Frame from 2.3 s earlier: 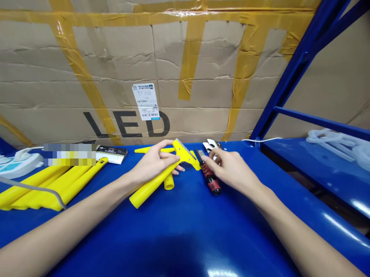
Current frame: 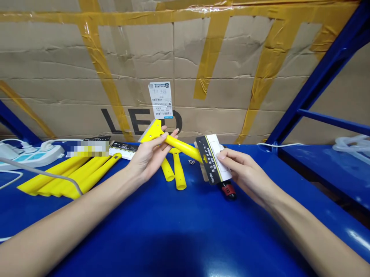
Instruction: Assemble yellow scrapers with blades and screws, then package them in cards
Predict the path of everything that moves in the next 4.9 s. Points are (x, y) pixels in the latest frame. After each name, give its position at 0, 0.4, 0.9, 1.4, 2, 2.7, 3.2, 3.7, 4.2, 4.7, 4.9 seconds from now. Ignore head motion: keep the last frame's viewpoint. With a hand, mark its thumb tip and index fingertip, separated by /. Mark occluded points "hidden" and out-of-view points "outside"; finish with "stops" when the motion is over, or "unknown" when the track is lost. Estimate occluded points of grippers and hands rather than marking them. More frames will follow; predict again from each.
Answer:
assembled yellow scraper: (176, 144) (179, 143) (191, 152) (201, 165) (217, 197) (191, 177) (181, 184) (183, 180) (176, 174) (72, 158) (56, 154)
black and white packaging card: hidden (205, 165) (205, 166) (205, 167) (207, 165) (216, 149) (213, 154) (217, 151) (211, 154) (133, 131) (111, 134)
left hand: (168, 134)/(166, 120) (175, 134)/(172, 119) (174, 131)/(180, 130) (189, 141)/(182, 139) (193, 143)/(204, 151) (210, 169)/(200, 174) (207, 173)/(198, 176) (207, 175)/(206, 159) (199, 173)/(200, 164) (114, 149)/(117, 143) (90, 148)/(92, 148)

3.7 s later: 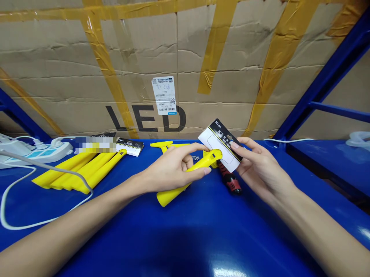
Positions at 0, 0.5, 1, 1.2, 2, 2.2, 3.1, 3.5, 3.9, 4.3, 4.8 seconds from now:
assembled yellow scraper: (190, 173) (183, 168) (89, 153) (73, 149) (72, 166) (68, 164) (83, 162) stops
black and white packaging card: (223, 145) (217, 149) (137, 127) (116, 131) (111, 142) stops
yellow scraper handle: (165, 150) (165, 150) (165, 150) (165, 150) (165, 150) (165, 150) (166, 163) (176, 147) (184, 154) stops
left hand: (212, 170)/(211, 154) (204, 168)/(205, 159) (120, 144)/(123, 139) (96, 144)/(99, 144) (99, 154)/(99, 150) (104, 150)/(105, 151) (171, 151)/(169, 149) (181, 147)/(183, 139) (190, 154)/(193, 149) (189, 156)/(193, 151) (188, 156)/(190, 153)
right hand: (228, 142)/(235, 142) (225, 142)/(234, 139) (147, 122)/(146, 119) (128, 127)/(123, 125) (118, 135)/(119, 136) (126, 134)/(128, 136) (222, 142)/(221, 144) (234, 147)/(232, 145) (221, 156)/(223, 154) (220, 156)/(222, 153) (221, 157)/(220, 150)

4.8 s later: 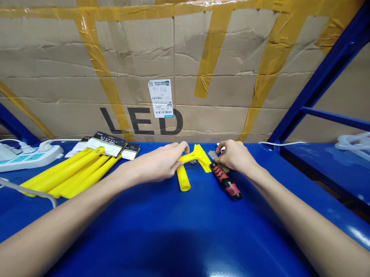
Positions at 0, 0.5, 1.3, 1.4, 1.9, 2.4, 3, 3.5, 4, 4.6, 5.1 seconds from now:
yellow scraper handle: (179, 160) (174, 162) (172, 164) (172, 164) (171, 165) (155, 164) (162, 164) (168, 164) stops
metal scraper blade: (214, 156) (211, 155) (199, 164) (198, 165) (197, 167) (181, 165) (187, 165) (192, 165) stops
yellow clamp plate: (206, 165) (206, 165) hidden hidden hidden (204, 159) (203, 164) (204, 161) (203, 161) (202, 156) (211, 148)
left hand: (185, 161)/(187, 157) (177, 166)/(183, 159) (174, 168)/(181, 162) (176, 169)/(181, 163) (177, 170)/(180, 166) (161, 167)/(165, 163) unknown
right hand: (217, 160)/(216, 154) (206, 155)/(209, 154) (193, 165)/(197, 152) (194, 163)/(197, 150) (192, 158)/(195, 145) (201, 160)/(196, 160) (203, 159)/(197, 160) (222, 153)/(219, 151) (205, 161)/(202, 156) (208, 155)/(204, 148) (214, 150)/(215, 149)

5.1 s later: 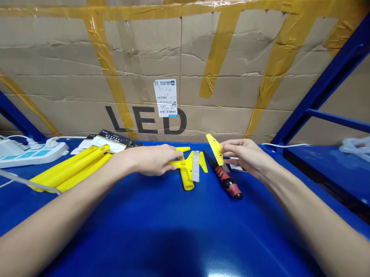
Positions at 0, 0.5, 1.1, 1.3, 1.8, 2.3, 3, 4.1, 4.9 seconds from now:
metal scraper blade: (196, 166) (195, 169) (194, 163) (194, 160) (195, 161) (194, 160) (202, 185) (206, 172) (206, 170)
yellow clamp plate: (215, 148) (223, 154) (208, 155) (204, 155) (199, 159) (200, 158) (210, 174) stops
right hand: (219, 151)/(219, 149) (216, 149)/(217, 148) (202, 155)/(208, 152) (204, 153)/(208, 151) (196, 161)/(202, 158) (197, 160)/(205, 156) (193, 175)/(206, 179) (199, 161)/(210, 171) (200, 160)/(206, 166)

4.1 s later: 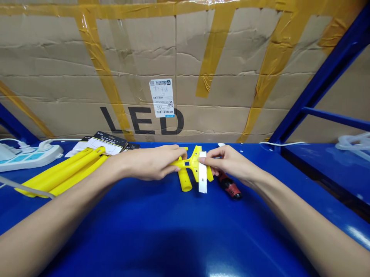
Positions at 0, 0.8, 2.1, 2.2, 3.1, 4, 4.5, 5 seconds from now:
yellow scraper handle: (175, 163) (175, 166) (170, 161) (171, 155) (166, 159) (163, 158) (162, 154) (164, 151)
metal scraper blade: (203, 172) (203, 171) (205, 185) (205, 185) (206, 184) (207, 174) (205, 157) (203, 154)
yellow clamp plate: (209, 172) (209, 172) (206, 161) (201, 160) (195, 160) stops
left hand: (180, 170)/(182, 165) (179, 171)/(184, 168) (175, 168)/(179, 159) (183, 164)/(181, 156) (176, 170)/(165, 168) (174, 168)/(163, 167) (176, 162)/(169, 164) (165, 150)/(175, 148)
right hand: (196, 161)/(207, 171) (197, 160)/(203, 166) (204, 161)/(201, 143) (199, 162)/(200, 144) (206, 188)/(209, 180) (205, 178)/(201, 168) (201, 160)/(208, 159) (200, 153)/(202, 144)

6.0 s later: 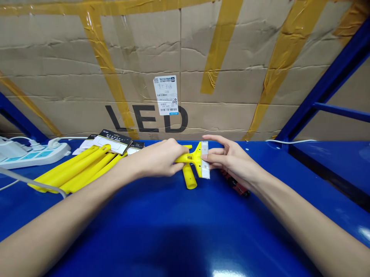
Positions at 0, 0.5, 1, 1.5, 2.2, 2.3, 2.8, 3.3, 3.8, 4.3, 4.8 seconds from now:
metal scraper blade: (205, 159) (205, 161) (205, 163) (207, 159) (207, 161) (207, 160) (206, 170) (208, 178) (206, 167) (206, 164) (205, 164)
yellow clamp plate: hidden hidden hidden hidden (216, 153) (217, 162) (208, 159) (203, 162) (199, 164) (200, 162) (200, 160)
left hand: (182, 164)/(180, 165) (183, 166)/(181, 168) (183, 166)/(180, 167) (188, 164)/(181, 167) (191, 169)/(184, 167) (189, 168)/(183, 167) (189, 169)/(184, 168) (188, 168)/(184, 168) (201, 176)/(186, 169) (199, 162)/(189, 165) (199, 159)/(185, 164)
right hand: (200, 157)/(201, 137) (200, 157)/(200, 146) (199, 164)/(200, 144) (210, 156)/(211, 146) (211, 161)/(213, 153) (217, 153)/(217, 150) (210, 147)/(213, 141) (201, 151)/(208, 143) (198, 155)/(202, 146) (199, 155)/(203, 144) (199, 158)/(203, 155)

